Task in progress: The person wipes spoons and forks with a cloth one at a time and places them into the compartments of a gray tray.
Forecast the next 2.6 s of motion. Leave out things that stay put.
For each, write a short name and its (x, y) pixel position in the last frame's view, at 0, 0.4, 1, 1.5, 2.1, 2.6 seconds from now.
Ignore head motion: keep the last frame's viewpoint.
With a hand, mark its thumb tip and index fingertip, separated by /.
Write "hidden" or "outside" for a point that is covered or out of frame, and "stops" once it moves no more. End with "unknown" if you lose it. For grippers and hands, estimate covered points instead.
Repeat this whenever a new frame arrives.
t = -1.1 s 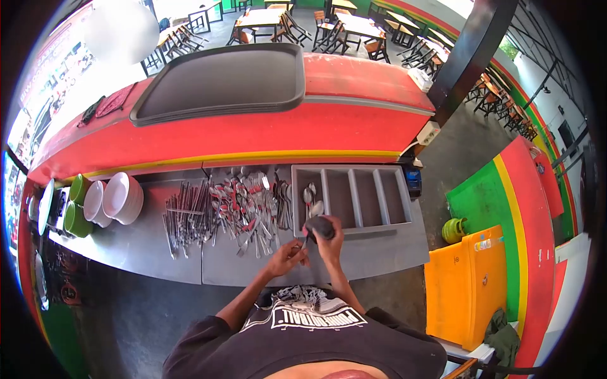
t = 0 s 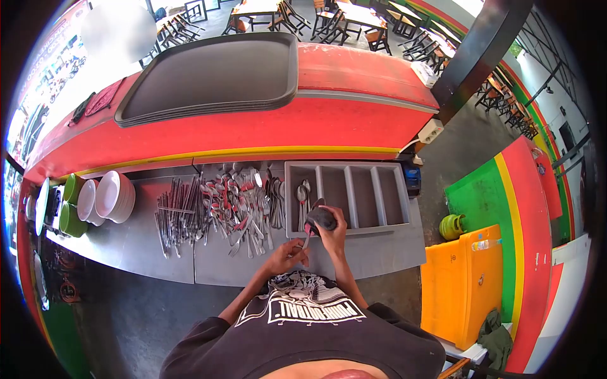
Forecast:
dark gray and pink cloth: (321, 219) (328, 216) (304, 241) (325, 222) (317, 237) (317, 241)
metal spoon: (310, 228) (310, 229) (302, 221) (310, 236) (307, 217) (321, 221)
left hand: (307, 252)/(305, 252) (305, 252)/(303, 251) (292, 247)/(296, 237) (302, 259)/(301, 259) (296, 242)/(301, 248) (303, 248)/(303, 254)
right hand: (316, 219)/(322, 208) (328, 215)/(336, 207) (298, 246)/(301, 232) (324, 220)/(332, 211) (317, 232)/(315, 223) (312, 235)/(312, 229)

